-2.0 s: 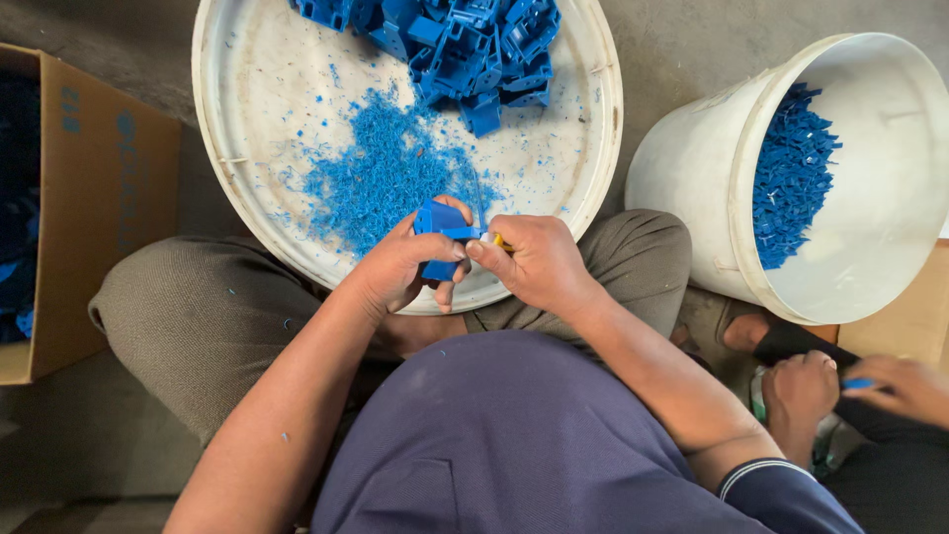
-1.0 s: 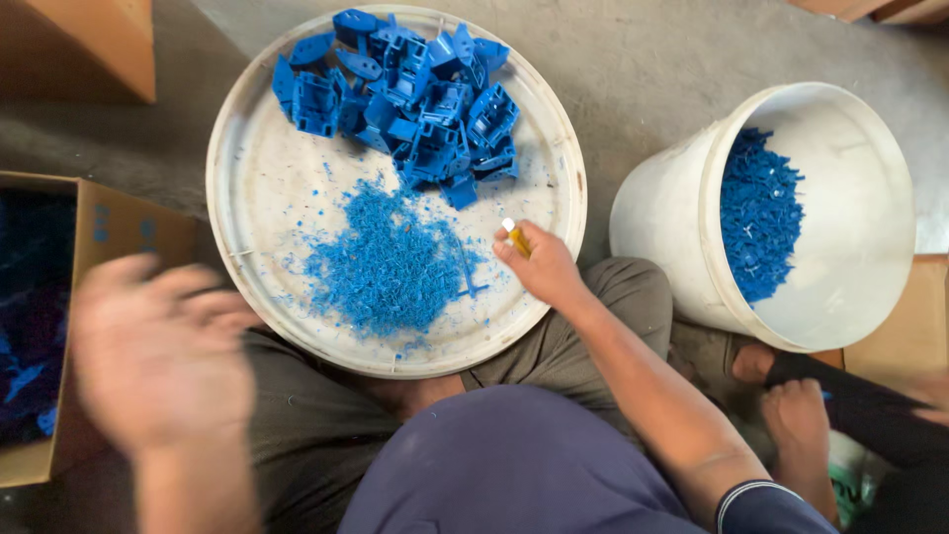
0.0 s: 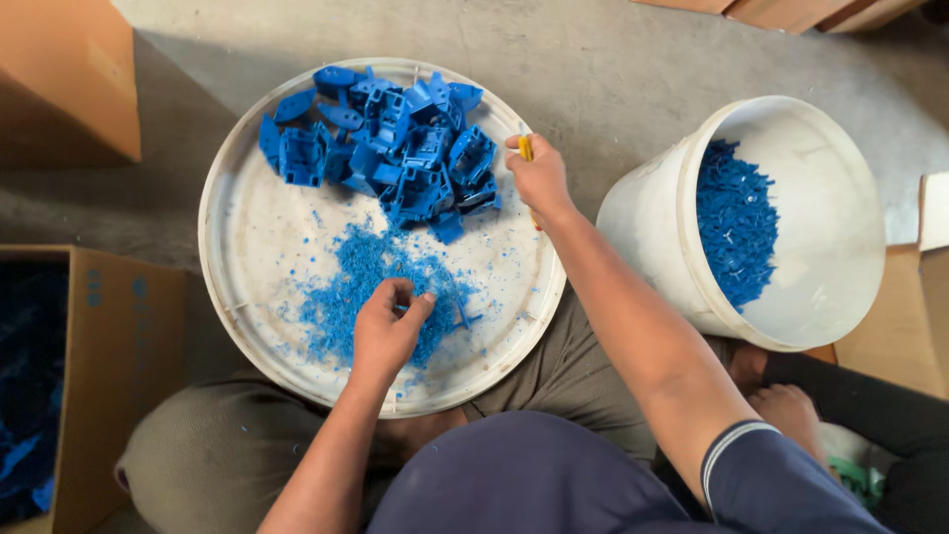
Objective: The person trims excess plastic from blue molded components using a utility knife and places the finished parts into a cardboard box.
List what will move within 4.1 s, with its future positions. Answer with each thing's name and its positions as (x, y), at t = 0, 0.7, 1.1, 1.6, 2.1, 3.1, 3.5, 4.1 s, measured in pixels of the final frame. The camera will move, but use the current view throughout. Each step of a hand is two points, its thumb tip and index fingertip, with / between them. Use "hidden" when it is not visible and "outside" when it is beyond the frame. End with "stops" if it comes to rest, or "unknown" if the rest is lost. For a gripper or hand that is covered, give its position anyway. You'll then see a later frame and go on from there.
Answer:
yellow utility knife: (525, 150) (489, 133) (495, 141) (488, 248) (425, 273) (427, 291) (427, 294) (430, 316)
blue molded plastic part: (470, 154) (470, 154) (466, 154) (442, 273) (381, 308) (399, 315) stops
left hand: (430, 296)/(415, 291) (417, 299)/(399, 291) (425, 303)/(407, 293) (422, 288)/(409, 263) (374, 260)/(384, 248) (393, 269)/(393, 252) stops
right hand: (508, 153)/(509, 141) (487, 148)/(479, 123) (474, 145)/(478, 144) (460, 263)/(474, 250) (421, 284)/(415, 270) (398, 354)/(432, 294) (401, 355)/(435, 299) (398, 350)/(446, 320)

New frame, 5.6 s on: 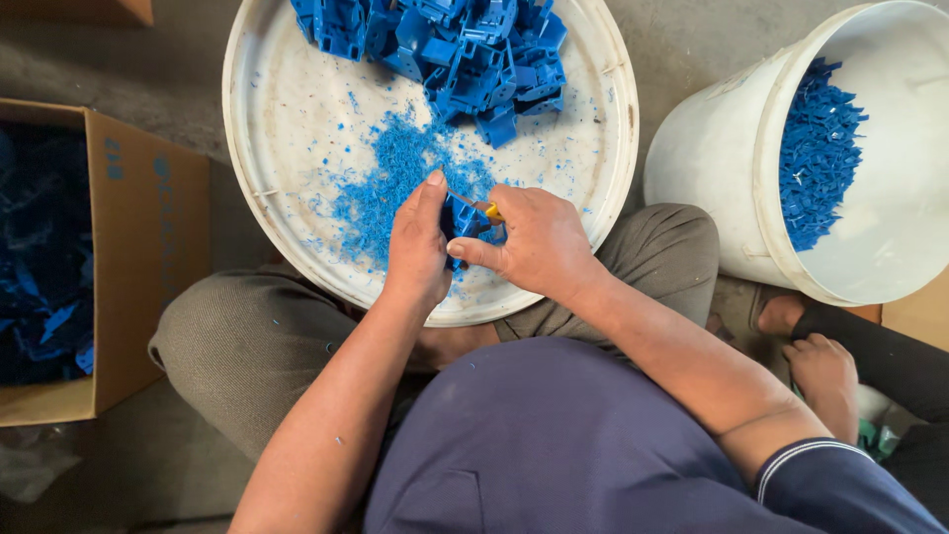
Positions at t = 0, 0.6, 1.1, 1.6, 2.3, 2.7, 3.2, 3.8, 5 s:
yellow utility knife: (491, 212) (490, 217) (490, 216) (485, 248) (488, 224) (490, 214) (485, 236) (493, 215) (493, 213)
blue molded plastic part: (464, 221) (463, 225) (463, 225) (453, 223) (457, 223) (463, 223) (464, 217) (455, 201) (458, 228)
left hand: (433, 178)/(448, 202) (436, 179)/(447, 207) (438, 182)/(444, 211) (424, 174)/(430, 214) (428, 180)/(438, 215) (429, 185)/(438, 217) (432, 183)/(437, 213) (436, 209)/(437, 206) (444, 179)/(452, 207)
right hand: (450, 257)/(496, 221) (450, 258)/(494, 225) (449, 259)/(497, 225) (454, 268)/(502, 262) (455, 255)/(498, 236) (459, 250)/(503, 219) (459, 251)/(500, 246) (457, 245)/(497, 226) (455, 274)/(499, 218)

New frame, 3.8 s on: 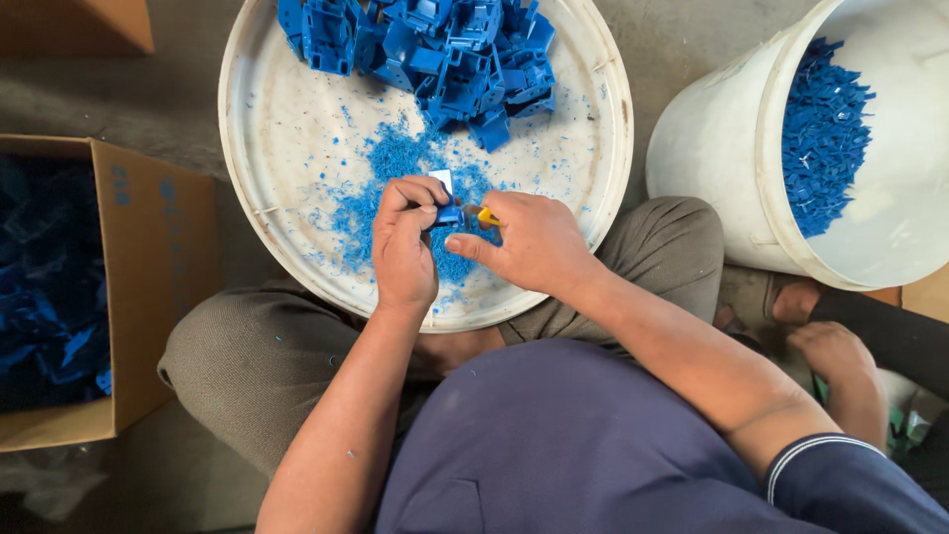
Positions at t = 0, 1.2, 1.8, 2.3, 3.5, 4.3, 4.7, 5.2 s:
yellow utility knife: (485, 217) (485, 215) (481, 216) (478, 222) (477, 222) (474, 236) (486, 233) (480, 224)
blue molded plastic part: (446, 205) (451, 232) (451, 231) (452, 232) (451, 227) (447, 221) (432, 215) (434, 216)
left hand: (427, 214)/(428, 211) (433, 184)/(444, 211) (433, 182)/(441, 216) (434, 182)/(440, 214) (428, 178)/(433, 214) (417, 173)/(424, 210) (386, 181)/(395, 187) (389, 186)/(393, 184)
right hand: (450, 248)/(490, 227) (450, 278)/(491, 220) (447, 284)/(495, 225) (446, 285)/(484, 225) (445, 275)/(485, 226) (443, 271)/(485, 243) (449, 263)/(493, 251) (447, 244)/(489, 237)

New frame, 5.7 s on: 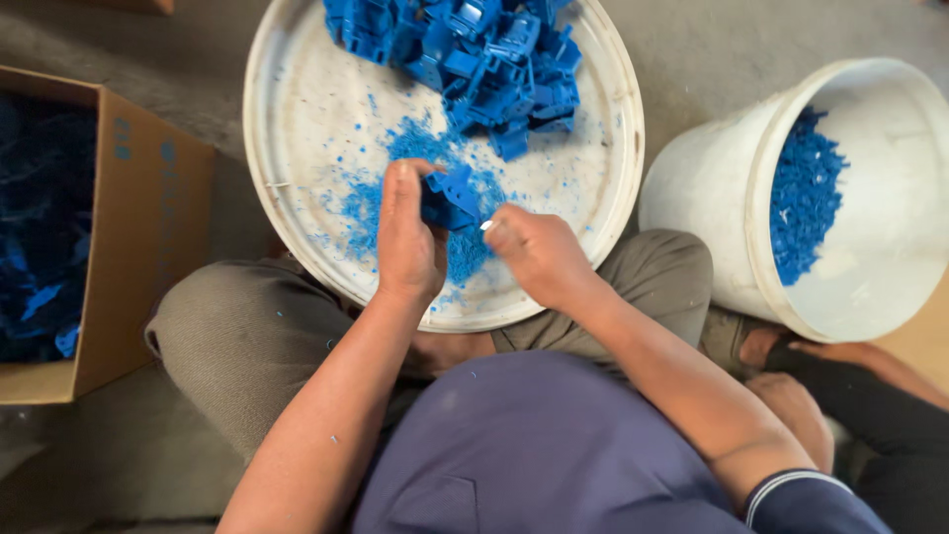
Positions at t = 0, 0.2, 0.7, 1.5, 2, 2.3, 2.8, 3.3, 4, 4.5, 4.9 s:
yellow utility knife: (494, 227) (514, 207) (502, 207) (501, 211) (497, 215) (496, 216) (492, 220) (499, 219) (495, 241) (501, 229) (512, 217)
blue molded plastic part: (449, 199) (455, 217) (456, 223) (459, 211) (460, 214) (459, 215) (449, 207) (455, 213) (461, 223) (470, 219) (472, 228)
left hand: (407, 168)/(425, 173) (430, 172)/(444, 186) (444, 174)/(447, 194) (442, 163)/(440, 180) (449, 165)/(444, 188) (449, 167)/(444, 189) (455, 169)/(445, 190) (453, 168)/(441, 193) (476, 184)/(455, 205) (460, 179)/(463, 183) (460, 189)/(463, 176)
right hand: (489, 226)/(497, 239) (499, 196)/(509, 201) (471, 199)/(490, 199) (460, 254)/(492, 208) (463, 249)/(497, 216) (462, 249)/(496, 218) (462, 249)/(496, 228) (460, 262)/(489, 217) (467, 275)/(509, 247) (466, 255)/(484, 232) (482, 226)/(490, 214)

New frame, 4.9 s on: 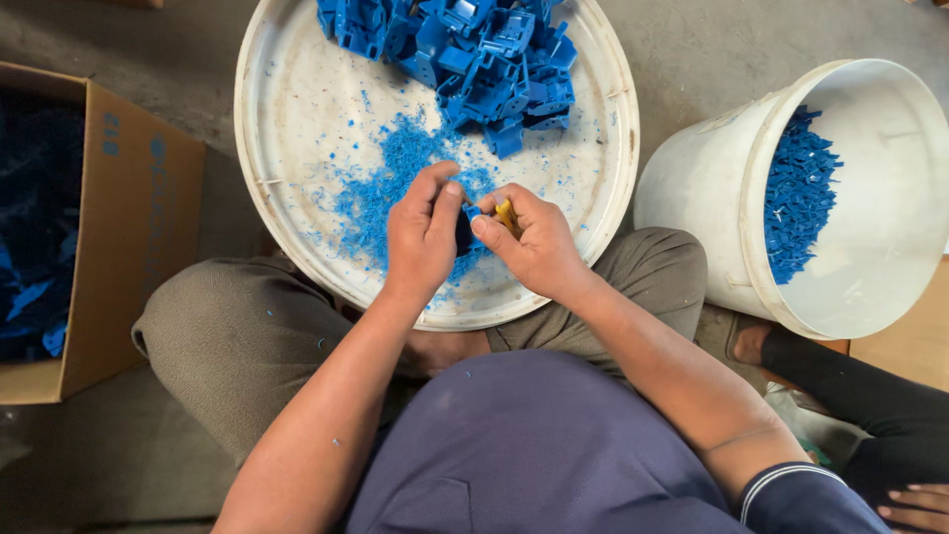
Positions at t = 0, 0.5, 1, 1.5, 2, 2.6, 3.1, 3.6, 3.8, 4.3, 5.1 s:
yellow utility knife: (506, 215) (485, 214) (488, 221) (484, 227) (482, 231) (482, 241) (483, 241) (483, 245) (483, 250) (495, 231) (495, 221)
blue molded plastic part: (466, 225) (458, 235) (463, 240) (462, 244) (465, 246) (461, 240) (462, 241) (460, 239) (460, 239) (458, 222) (462, 236)
left hand: (453, 186)/(457, 174) (449, 183)/(448, 177) (454, 194)/(450, 181) (456, 194)/(449, 187) (458, 195)/(452, 190) (453, 192)/(447, 187) (458, 196)/(451, 190) (454, 195)/(446, 190) (453, 195)/(444, 190) (439, 180)/(446, 179) (448, 189)/(444, 216)
right hand: (476, 223)/(484, 212) (480, 221)/(470, 211) (449, 287)/(484, 223) (445, 290)/(487, 232) (445, 287)/(486, 236) (443, 279)/(490, 250) (442, 280)/(492, 251) (445, 274)/(491, 253) (444, 275)/(495, 259) (463, 242)/(488, 239) (452, 282)/(497, 228)

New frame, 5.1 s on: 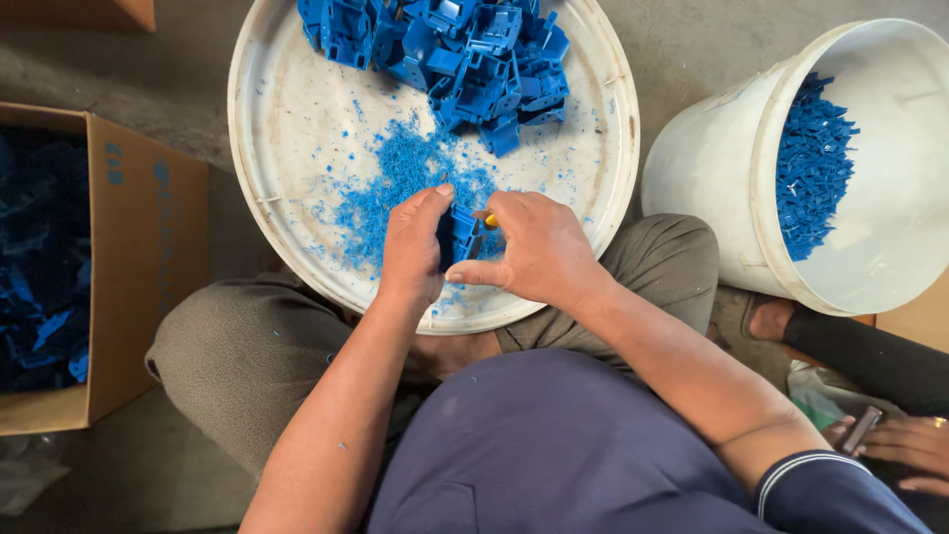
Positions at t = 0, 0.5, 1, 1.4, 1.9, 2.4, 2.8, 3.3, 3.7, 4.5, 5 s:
yellow utility knife: (491, 220) (488, 226) (493, 235) (494, 217) (489, 225) (485, 230) (470, 234) (468, 235) (472, 234) (488, 221) (483, 230)
blue molded plastic part: (461, 236) (462, 237) (468, 232) (453, 203) (452, 197) (453, 225) (452, 223) (453, 225) (455, 226) stops
left hand: (444, 189)/(442, 216) (451, 191)/(450, 220) (452, 188)/(444, 226) (436, 194)/(439, 201) (449, 208)/(444, 210) (429, 166)/(439, 198) (432, 165)/(432, 203) (436, 167)/(436, 204) (440, 170)/(438, 207) (455, 177)/(454, 203) (456, 176)/(454, 204)
right hand: (451, 284)/(495, 226) (448, 285)/(499, 236) (460, 251)/(504, 247) (455, 247)/(492, 227) (454, 239)/(497, 239) (484, 227)/(483, 237) (468, 238)/(468, 229) (466, 240)/(470, 234) (468, 239)/(472, 223) (452, 271)/(487, 221) (450, 277)/(488, 232)

